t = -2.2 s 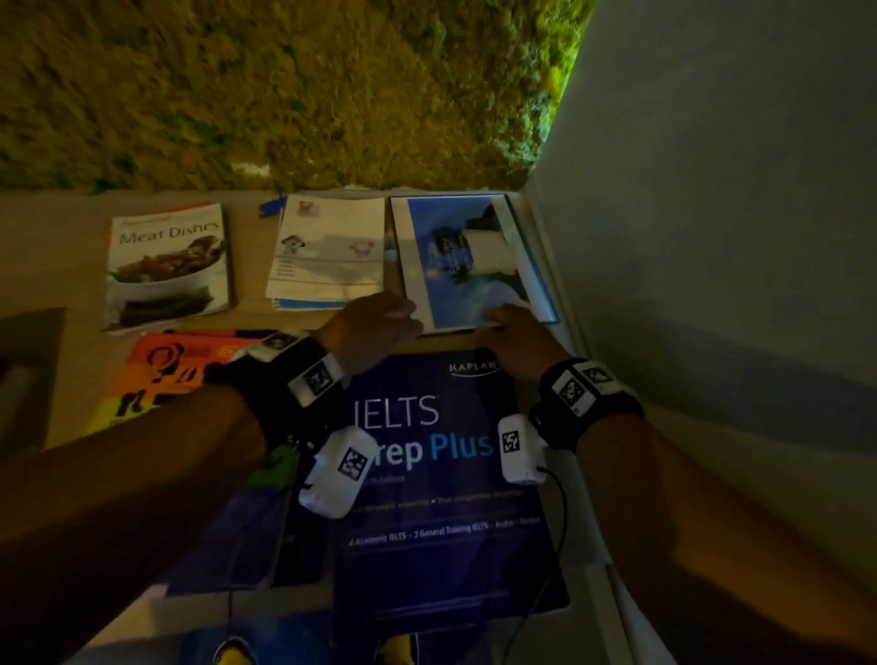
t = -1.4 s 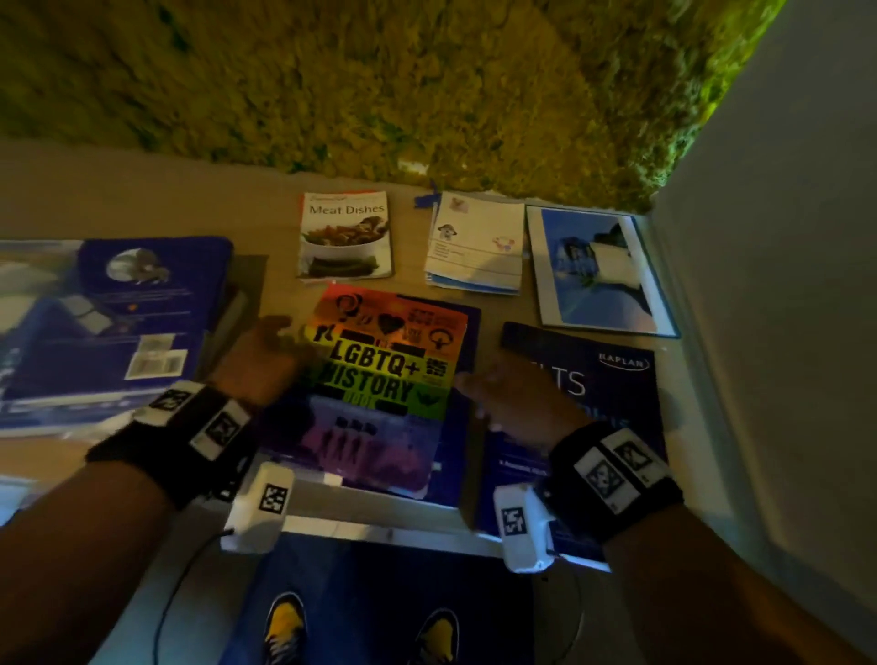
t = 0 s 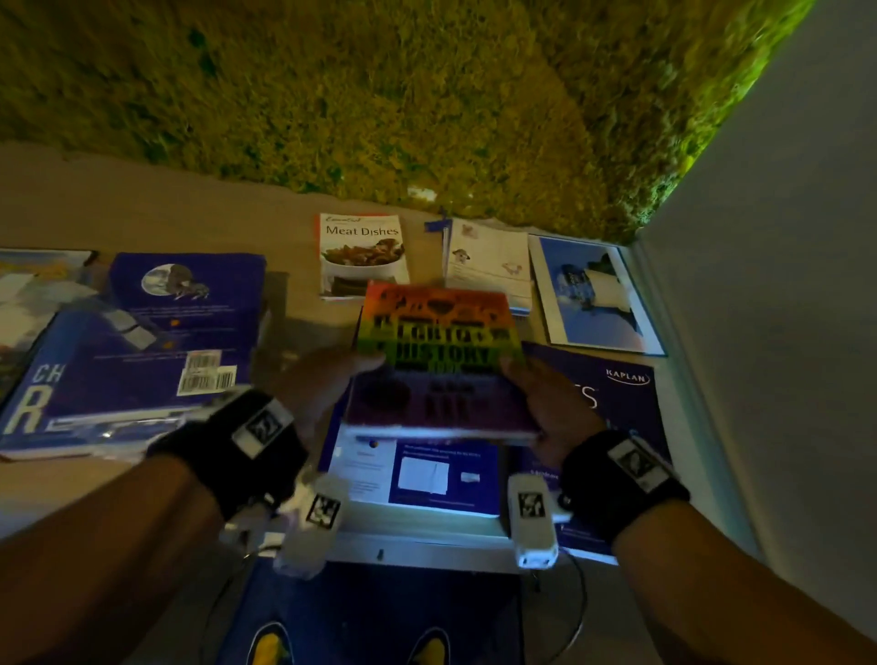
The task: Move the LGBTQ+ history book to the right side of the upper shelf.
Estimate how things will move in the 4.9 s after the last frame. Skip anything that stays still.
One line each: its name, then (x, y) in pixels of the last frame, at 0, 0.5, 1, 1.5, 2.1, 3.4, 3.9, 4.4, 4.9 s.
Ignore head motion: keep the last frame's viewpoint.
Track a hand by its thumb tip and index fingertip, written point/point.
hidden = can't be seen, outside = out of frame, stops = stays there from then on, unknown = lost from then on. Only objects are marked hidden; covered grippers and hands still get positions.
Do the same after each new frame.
rainbow LGBTQ+ History book: (438, 359) (389, 407) (360, 387) (336, 377) (416, 374) (416, 374) (339, 387) (348, 396) (435, 321)
purple 6 Practice Tests for IELTS book: (418, 463) (418, 463) (462, 403) (497, 355) (575, 331) (545, 427) (564, 415) stops
left hand: (388, 358)/(393, 369) (382, 414)/(354, 354) (442, 473)/(452, 421) (467, 393)/(455, 368) (540, 342)/(548, 323) (508, 440)/(494, 398) (330, 409)/(325, 381) (344, 388)/(331, 345) (420, 312)/(438, 240)
right hand: (497, 359)/(484, 360) (469, 405)/(468, 395) (463, 390)/(477, 383) (501, 305)/(509, 317) (632, 331)/(598, 332) (582, 423)/(583, 410) (377, 403)/(393, 396) (392, 378)/(405, 382) (458, 362)/(453, 375)

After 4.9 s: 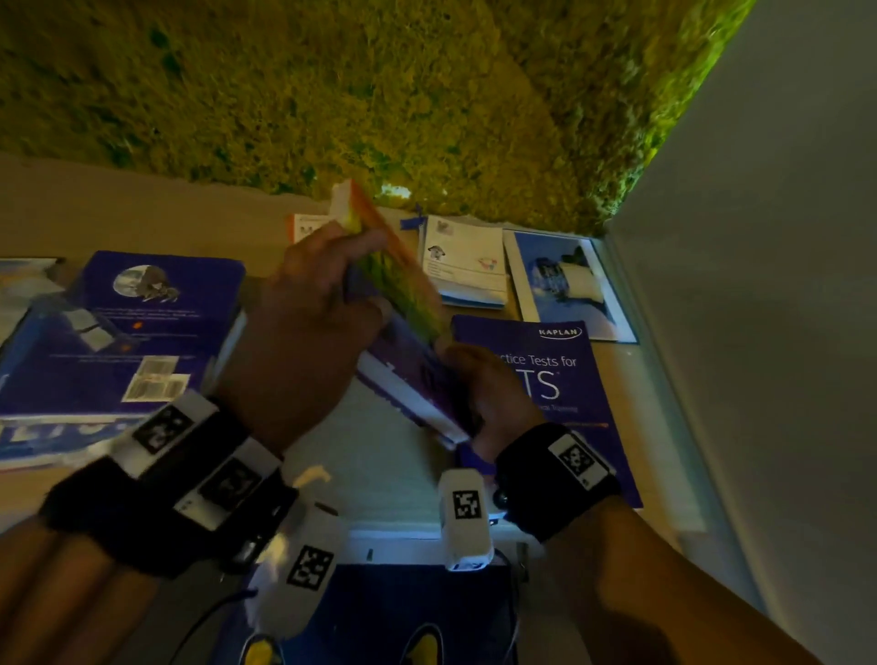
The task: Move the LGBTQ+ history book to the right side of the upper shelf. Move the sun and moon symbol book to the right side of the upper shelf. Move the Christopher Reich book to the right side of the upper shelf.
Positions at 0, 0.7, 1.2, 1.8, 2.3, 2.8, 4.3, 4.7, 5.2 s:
rainbow LGBTQ+ History book: (400, 313) (554, 407) (518, 400) (466, 373) stops
purple Sun & Moon Signs book: (137, 333) (137, 333) (137, 333) (162, 334) (105, 237) (332, 333) (540, 410) stops
blue Christopher Reich book: (48, 439) (48, 439) (48, 439) (48, 439) (48, 439) (48, 439) (183, 362) (320, 327) (245, 365)
yellow paperback book: hidden hidden hidden hidden hidden (180, 320) (180, 320) (97, 379) (153, 465)
left hand: (384, 303)/(399, 233) (520, 438)/(492, 372) (443, 409)/(418, 354) (80, 370)/(80, 352) (26, 244)/(101, 257) (277, 340)/(286, 307) (104, 402)/(64, 355) (103, 425)/(100, 385) (139, 356)/(159, 397)
right hand: (431, 354)/(427, 368) (582, 408)/(594, 390) (499, 353)/(496, 332) (166, 362)/(183, 367) (41, 286)/(92, 268) (376, 305)/(383, 302) (162, 361)/(183, 377) (324, 331)/(325, 335) (248, 369)/(257, 376)

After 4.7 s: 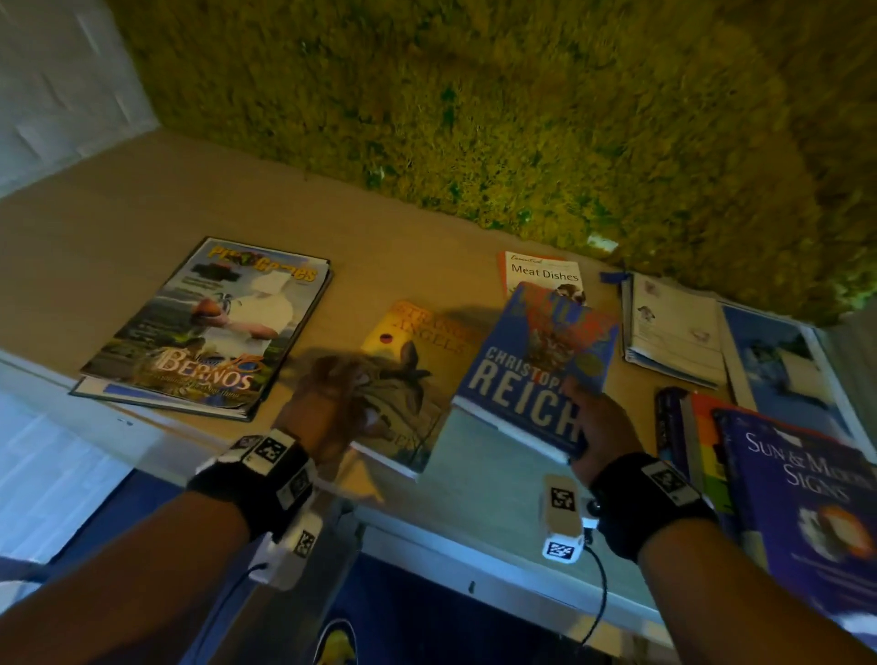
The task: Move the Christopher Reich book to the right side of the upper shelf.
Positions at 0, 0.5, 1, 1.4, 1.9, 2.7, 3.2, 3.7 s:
rainbow LGBTQ+ History book: (708, 452) (708, 452) (708, 452) (708, 452) (708, 452) (708, 452) (806, 624) (795, 622)
purple 6 Practice Tests for IELTS book: (671, 432) (671, 432) (671, 432) (671, 432) (671, 432) (671, 432) (801, 637) (790, 633)
purple Sun & Moon Signs book: (809, 514) (809, 514) (809, 514) (809, 514) (809, 514) (809, 514) (849, 623) (835, 622)
blue Christopher Reich book: (539, 367) (464, 386) (580, 379) outside outside outside outside (873, 499)
yellow paperback book: (408, 384) (433, 470) (576, 484) (838, 304) (865, 448) outside outside outside
left hand: (376, 417)/(363, 378) (410, 365)/(409, 402) (555, 390)/(554, 376) outside/(831, 339) outside/(844, 470) outside/(822, 446) outside/(805, 449) (825, 474)/(803, 455)
right hand: (561, 378)/(552, 379) (490, 397)/(486, 402) (601, 398)/(600, 396) outside outside outside outside outside

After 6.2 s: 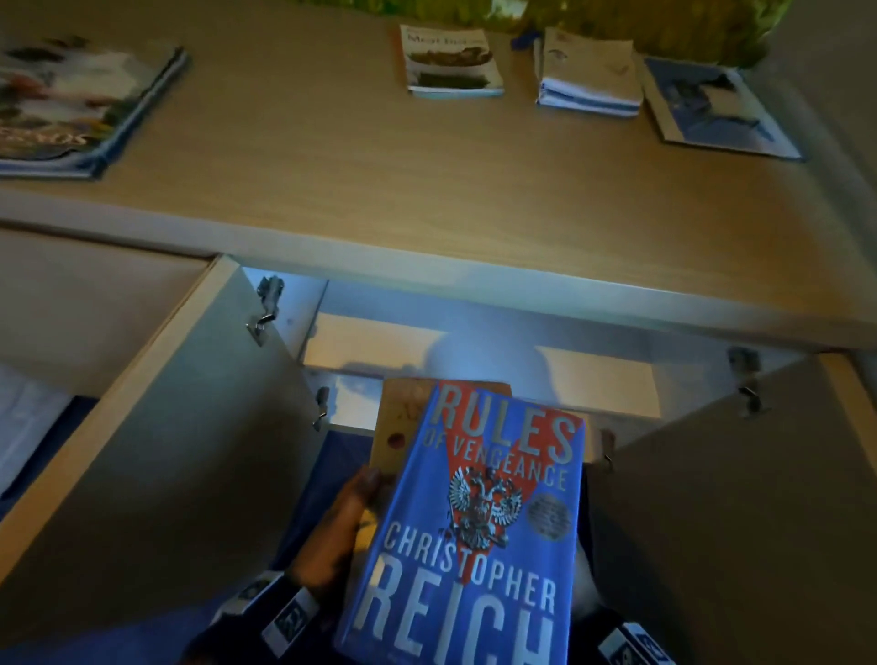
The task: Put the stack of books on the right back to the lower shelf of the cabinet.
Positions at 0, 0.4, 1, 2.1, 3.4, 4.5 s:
rainbow LGBTQ+ History book: hidden hidden (385, 375) (373, 360) (386, 351) (388, 354)
purple Sun & Moon Signs book: hidden hidden (374, 371) (368, 351) stops
blue Christopher Reich book: hidden (409, 356) (394, 322) (369, 290) (353, 286) (358, 287)
yellow paperback book: hidden (360, 315) (357, 292) (360, 334) (354, 328) (352, 330)

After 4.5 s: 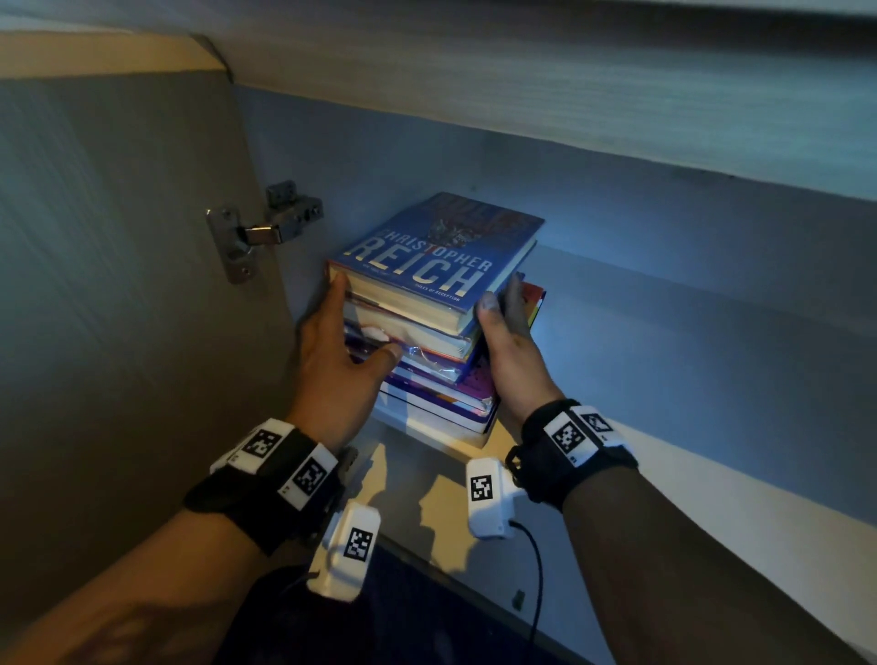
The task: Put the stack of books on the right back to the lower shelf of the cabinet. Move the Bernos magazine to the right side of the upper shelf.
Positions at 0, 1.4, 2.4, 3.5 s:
left hand: (402, 345)/(345, 267) outside outside outside
right hand: (481, 287)/(510, 265) outside outside outside

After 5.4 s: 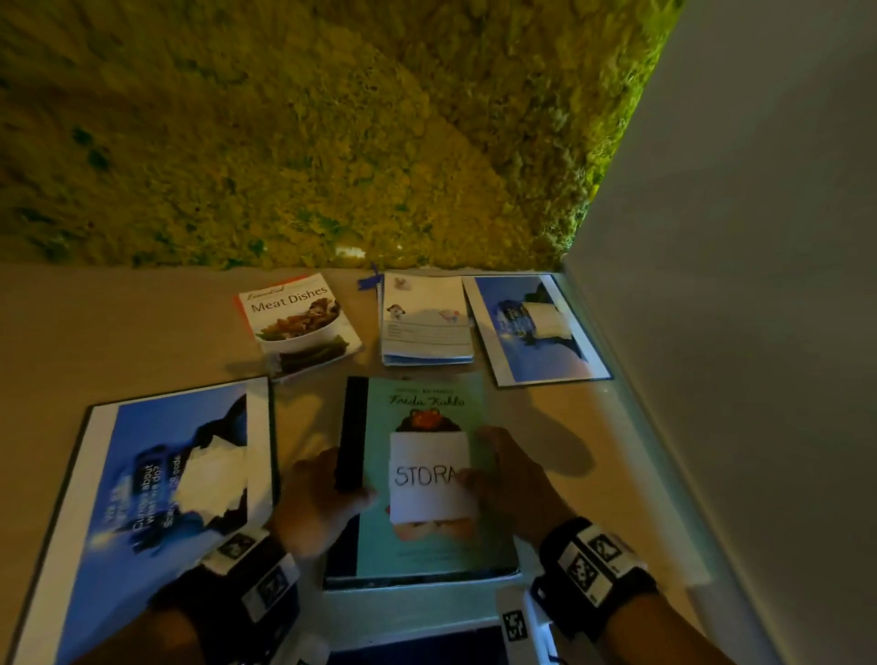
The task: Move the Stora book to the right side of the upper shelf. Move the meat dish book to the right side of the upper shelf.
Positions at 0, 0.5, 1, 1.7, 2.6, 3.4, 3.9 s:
teal Frida Kahlo book with STORA label: (422, 477) (420, 498) stops
Meat Dishes cookbook: (299, 325) (299, 325) (299, 325) (301, 324) (350, 297) (477, 372) (424, 376)
orange Constitution booklet: hidden hidden hidden hidden (278, 227) (360, 399) (354, 359)
right hand: (459, 468)/(474, 434) (493, 379)/(505, 365) (445, 338)/(472, 333) (336, 332)/(358, 320) (397, 332)/(391, 315) (537, 378)/(523, 365) (455, 396)/(463, 418)

